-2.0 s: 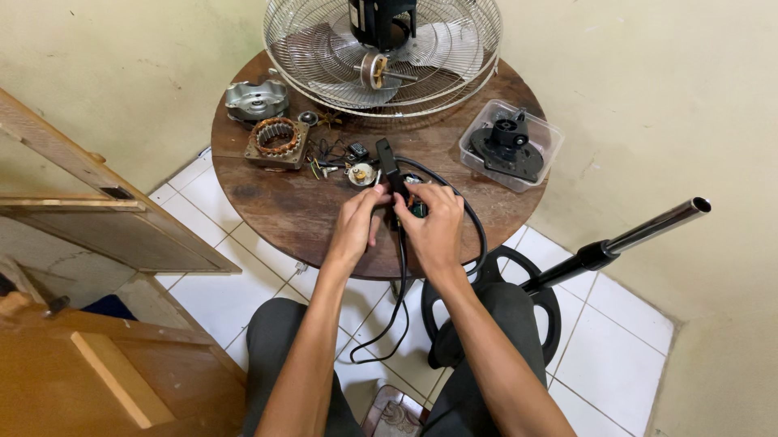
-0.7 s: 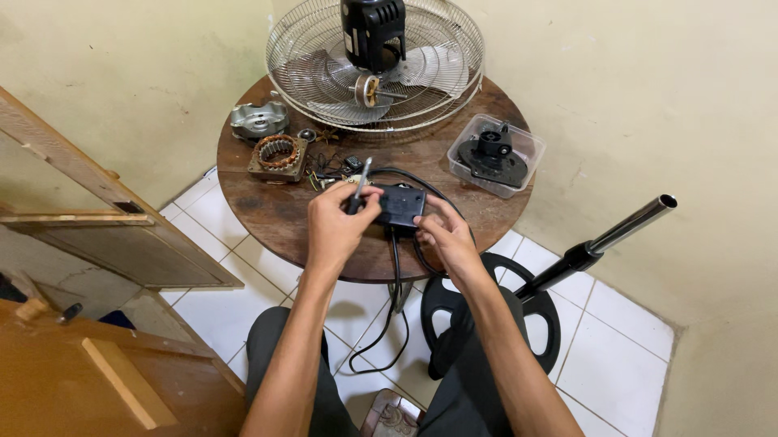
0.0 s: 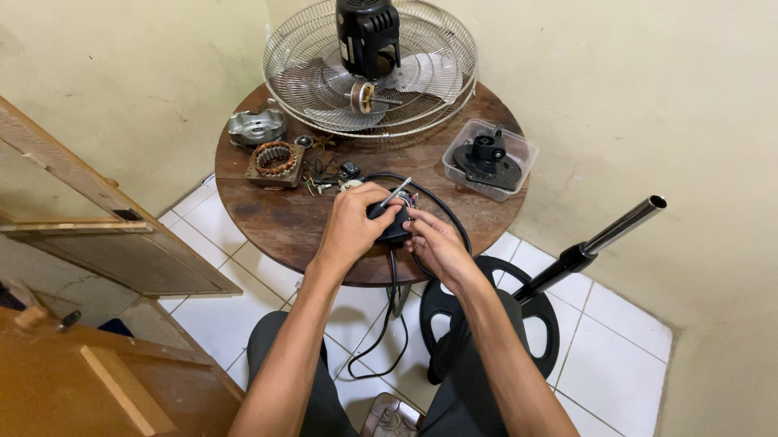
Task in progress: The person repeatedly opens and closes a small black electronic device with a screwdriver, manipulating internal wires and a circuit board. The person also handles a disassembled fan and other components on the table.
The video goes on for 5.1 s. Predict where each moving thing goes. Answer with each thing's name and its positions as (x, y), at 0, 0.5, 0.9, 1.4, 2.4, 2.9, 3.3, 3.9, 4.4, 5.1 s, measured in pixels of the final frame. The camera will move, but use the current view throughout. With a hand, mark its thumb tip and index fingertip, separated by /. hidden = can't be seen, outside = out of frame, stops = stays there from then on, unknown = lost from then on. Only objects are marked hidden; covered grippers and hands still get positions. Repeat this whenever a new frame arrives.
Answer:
black plastic device cover: (391, 221) (398, 189) (399, 181) (371, 190) (358, 205) (365, 205) (372, 209) (390, 206) (401, 211) (391, 203)
black corded device base with circuit board: (399, 235) (399, 235) (399, 227) (399, 216) (391, 219) (395, 225) (393, 225) (398, 232) (410, 233) (412, 223)
black-handled screwdriver: (389, 199) (350, 191) (351, 192) (353, 195) (342, 214) (351, 210) (355, 211) (362, 214) (375, 223) (360, 217)
left hand: (396, 208)/(396, 198) (385, 199)/(361, 180) (430, 196)/(380, 174) (389, 197)/(354, 186) (377, 219)/(344, 200) (377, 215)/(351, 200) (378, 217)/(364, 204) (379, 217)/(376, 211) (396, 224)/(386, 211) (382, 216)/(374, 207)
right hand: (415, 222)/(404, 211) (417, 211)/(420, 196) (402, 218)/(414, 197) (389, 243)/(388, 221) (388, 236)/(384, 228) (394, 233)/(385, 222) (394, 231)/(387, 225) (396, 228)/(396, 216) (412, 236)/(409, 209) (396, 241)/(399, 226)

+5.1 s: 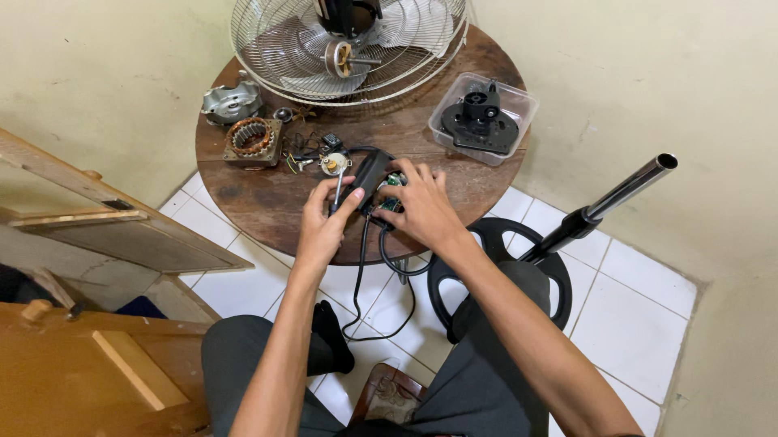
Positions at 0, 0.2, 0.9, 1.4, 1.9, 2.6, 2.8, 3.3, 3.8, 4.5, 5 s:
black plastic device cover: (368, 177) (369, 178) (371, 183) (357, 184) (355, 180) (384, 190) (389, 192) (392, 192) (391, 191) (389, 194) (383, 196)
black corded device base with circuit board: (389, 199) (387, 206) (389, 205) (386, 200) (382, 204) (400, 206) (405, 205) (405, 203) (405, 202) (399, 205) (395, 207)
black-handled screwdriver: (337, 195) (338, 195) (345, 205) (331, 206) (331, 201) (358, 207) (362, 208) (367, 209) (372, 209) (374, 211) (365, 214)
left hand: (359, 193)/(353, 183) (360, 193)/(353, 183) (351, 191)/(361, 188) (338, 190)/(349, 189) (337, 188)/(346, 186) (383, 208)/(369, 191) (388, 209)/(373, 191) (397, 211)/(379, 191) (399, 214)/(385, 190) (396, 214)/(382, 194) (385, 218)/(373, 190)
right hand: (380, 218)/(382, 201) (380, 208)/(386, 197) (381, 209)/(392, 198) (364, 222)/(369, 208) (361, 220)/(372, 205) (394, 234)/(401, 175) (402, 213)/(405, 176) (418, 196)/(421, 176) (410, 203)/(404, 149) (404, 216)/(401, 160) (403, 211)/(413, 173)

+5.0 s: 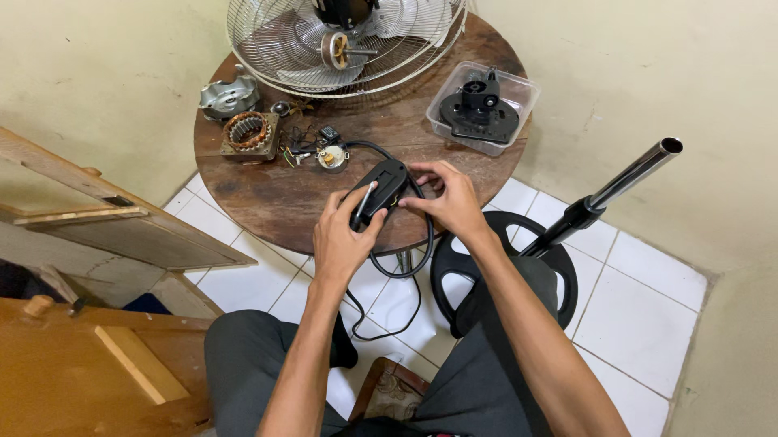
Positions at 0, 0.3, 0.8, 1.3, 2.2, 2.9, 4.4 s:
left hand: (383, 212)/(370, 183) (379, 204)/(366, 180) (384, 208)/(370, 182) (387, 209)/(370, 184) (386, 212)/(376, 188) (372, 212)/(373, 185) (397, 183)/(399, 170)
right hand: (402, 205)/(411, 166) (402, 200)/(408, 173) (401, 200)/(404, 174) (410, 190)/(412, 182) (401, 205)/(411, 168) (390, 203)/(386, 165) (401, 202)/(397, 175)

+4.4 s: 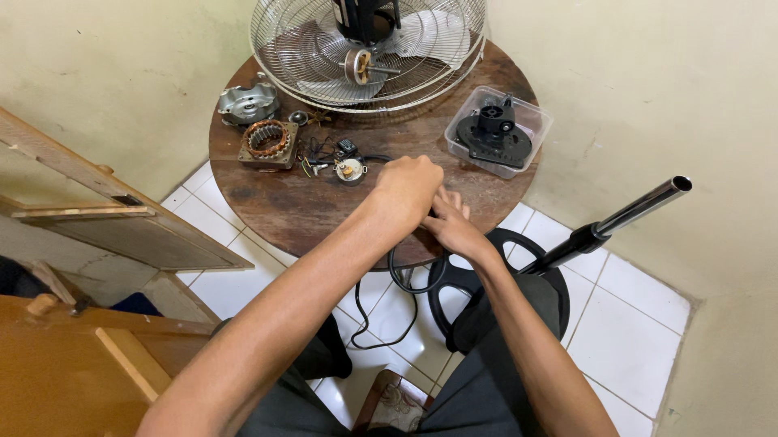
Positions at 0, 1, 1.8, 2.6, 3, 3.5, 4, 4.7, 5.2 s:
left hand: (420, 201)/(422, 188) (418, 197)/(409, 163) (414, 191)/(399, 185) (414, 204)/(400, 190) (418, 195)/(404, 168) (420, 194)/(406, 182) (423, 189)/(413, 177) (413, 200)/(408, 168) (407, 205)/(410, 183)
right hand: (419, 219)/(415, 192) (395, 244)/(399, 225) (393, 232)/(406, 215) (394, 232)/(407, 218) (394, 234)/(408, 222) (396, 236)/(409, 222) (395, 235)/(411, 214) (389, 240)/(400, 215) (386, 247)/(385, 200)

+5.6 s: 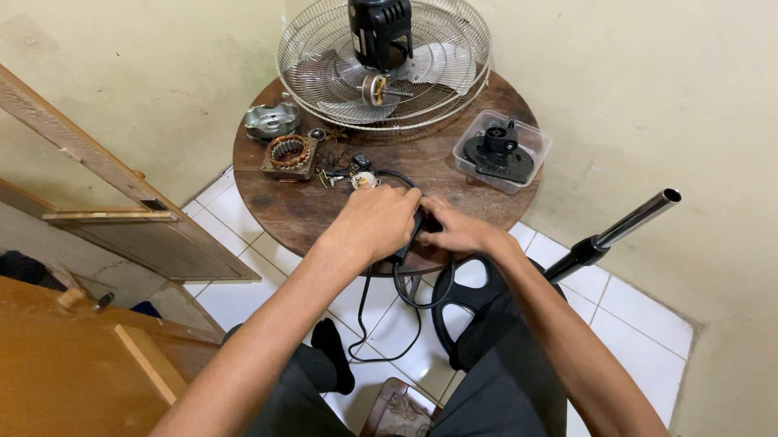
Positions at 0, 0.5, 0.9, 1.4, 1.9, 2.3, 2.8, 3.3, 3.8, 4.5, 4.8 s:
black plastic device cover: (412, 231) (408, 227) (424, 184) (426, 190) (424, 191) (423, 192) (426, 197) (431, 199) stops
black corded device base with circuit board: hidden hidden (424, 203) (428, 210) (426, 210) (427, 210) (433, 212) (434, 216) (442, 214) hidden hidden
black-handled screwdriver: hidden hidden (391, 219) (392, 235) (394, 235) (389, 232) (400, 230) (404, 228) (405, 202) stops
left hand: (407, 215)/(407, 202) (393, 250)/(396, 236) (393, 233)/(389, 213) (391, 246)/(383, 231) (393, 246)/(384, 232) (384, 244)/(376, 233) (392, 241)/(406, 222) (390, 245)/(405, 222) (440, 242)/(410, 190) (438, 226)/(413, 188) (438, 228)/(414, 190)
right hand: (416, 242)/(408, 198) (418, 238)/(406, 189) (431, 195)/(446, 156) (430, 206)/(457, 176) (430, 205)/(449, 177) (442, 203)/(438, 162) (442, 203)/(442, 166) (438, 200)/(449, 166) (444, 195)/(469, 174) (466, 187)/(461, 166) (463, 189)/(459, 175)

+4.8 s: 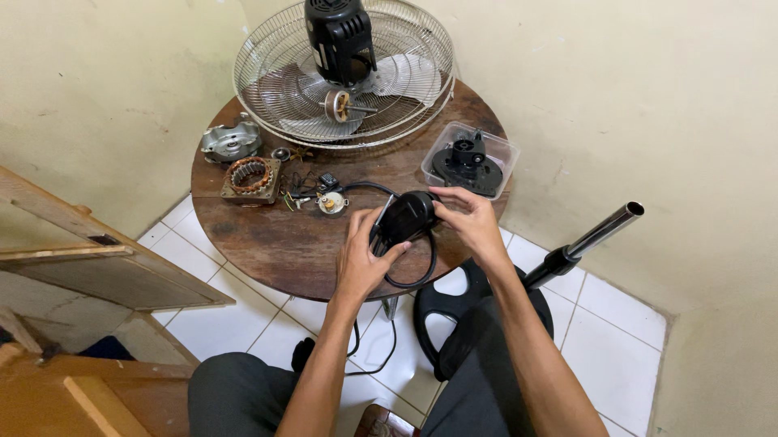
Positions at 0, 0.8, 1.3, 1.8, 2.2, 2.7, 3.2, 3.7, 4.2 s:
right hand: (434, 204)/(429, 190) (445, 203)/(437, 194) (451, 197)/(439, 194) (442, 213)/(443, 197) (456, 198)/(440, 202) (458, 199)/(439, 205) (433, 215)/(439, 204) (430, 211)/(432, 200) (414, 229)/(420, 204)

